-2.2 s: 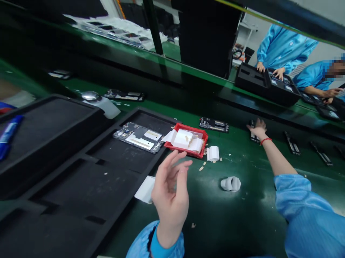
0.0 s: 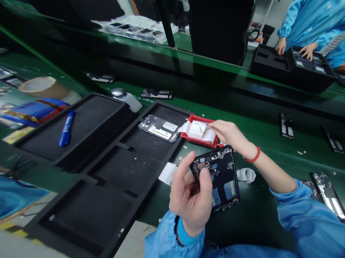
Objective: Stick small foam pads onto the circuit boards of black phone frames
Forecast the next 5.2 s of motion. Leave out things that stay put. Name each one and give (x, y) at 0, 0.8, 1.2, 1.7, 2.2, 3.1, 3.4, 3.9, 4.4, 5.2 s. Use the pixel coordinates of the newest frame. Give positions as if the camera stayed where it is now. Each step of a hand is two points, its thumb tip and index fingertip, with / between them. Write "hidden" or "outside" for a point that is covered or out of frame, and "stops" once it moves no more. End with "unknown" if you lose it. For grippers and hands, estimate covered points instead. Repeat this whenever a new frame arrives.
black phone frame with circuit board: (217, 178) (211, 167) (211, 166) (214, 163) (215, 165) (219, 169) (221, 176) (217, 174) (213, 177) (207, 181)
curled white sticker strip: (246, 175) (246, 175) (246, 175) (246, 175) (246, 175) (246, 175) (246, 175) (246, 175) (246, 175) (240, 202)
left hand: (202, 166)/(193, 151) (206, 166)/(191, 152) (207, 166)/(191, 150) (211, 168)/(191, 151) (210, 166)/(195, 149) (212, 159)/(199, 143) (199, 163)/(194, 144) (197, 156)/(203, 158) unknown
right hand: (211, 128)/(209, 130) (217, 168)/(220, 174) (218, 166)/(220, 173) (218, 164)/(220, 173) (223, 169)/(218, 171) (216, 157)/(221, 157) (223, 152)/(220, 149) (234, 149)/(230, 145) (236, 181)/(227, 174) (228, 188)/(219, 185)

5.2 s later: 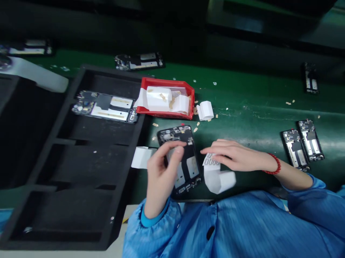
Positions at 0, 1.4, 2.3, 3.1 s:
black phone frame with circuit board: (180, 159) (204, 158) (198, 175) (211, 157)
curled white sticker strip: (218, 176) (223, 156) (223, 133) (223, 133)
left hand: (183, 146)/(186, 144) (210, 140)/(213, 145) (204, 155)/(200, 126) (205, 159)/(227, 133)
right hand: (210, 159)/(200, 158) (216, 144)/(216, 145) (192, 135)/(196, 142) (211, 151)/(224, 163)

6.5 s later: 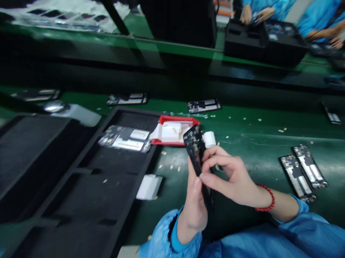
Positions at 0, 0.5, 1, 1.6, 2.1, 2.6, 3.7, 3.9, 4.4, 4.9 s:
black phone frame with circuit board: (198, 163) (246, 126) (273, 104) (268, 119) stops
black phone frame with circuit board: (204, 106) (204, 106) (204, 106) (210, 106) (192, 169) (189, 171) (174, 200) (165, 206) (155, 208) (147, 209)

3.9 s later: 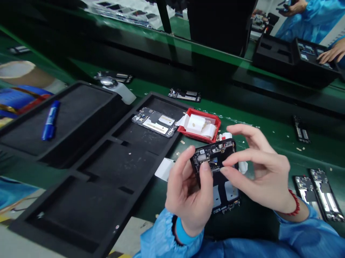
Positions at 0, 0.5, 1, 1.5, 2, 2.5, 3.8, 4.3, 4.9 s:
black phone frame with circuit board: (218, 176) (215, 174) (215, 170) (218, 167) (220, 165) (221, 164) (232, 166) (250, 124) (288, 117)
black phone frame with circuit board: (184, 95) (184, 95) (184, 95) (184, 95) (184, 95) (184, 95) (184, 95) (184, 95) (214, 105)
left hand: (204, 163)/(191, 146) (204, 164)/(190, 150) (204, 163)/(190, 148) (210, 162)/(195, 148) (211, 160)/(197, 149) (210, 159)/(195, 145) (201, 158)/(198, 141) (207, 145)/(196, 126) (200, 149)/(198, 140)
right hand: (220, 168)/(224, 171) (216, 162)/(219, 171) (218, 159)/(218, 167) (219, 159)/(221, 168) (219, 159)/(220, 166) (229, 167)/(219, 164) (229, 152)/(230, 146) (251, 122)/(258, 110) (218, 104)/(219, 99)

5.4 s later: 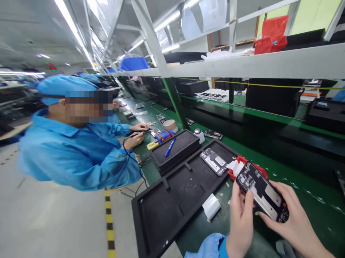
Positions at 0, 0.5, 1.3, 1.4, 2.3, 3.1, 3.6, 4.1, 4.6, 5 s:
black phone frame with circuit board: (262, 193) (270, 207) (268, 213) (268, 215) (253, 225) (262, 219) (264, 221) stops
left hand: (250, 188)/(242, 174) (256, 204)/(264, 208) (255, 208)/(264, 213) (255, 207)/(264, 212) (240, 199)/(236, 181) (252, 205)/(246, 184) (256, 207)/(249, 188) (256, 208)/(250, 189) (257, 209)/(251, 190) (258, 202)/(250, 186)
right hand: (263, 207)/(270, 183) (264, 198)/(261, 196) (261, 200)/(260, 202) (263, 199)/(261, 201) (252, 171)/(256, 178) (262, 206)/(264, 209) (265, 208)/(266, 213) (266, 207)/(267, 213) (267, 207)/(269, 214) (272, 210)/(268, 210)

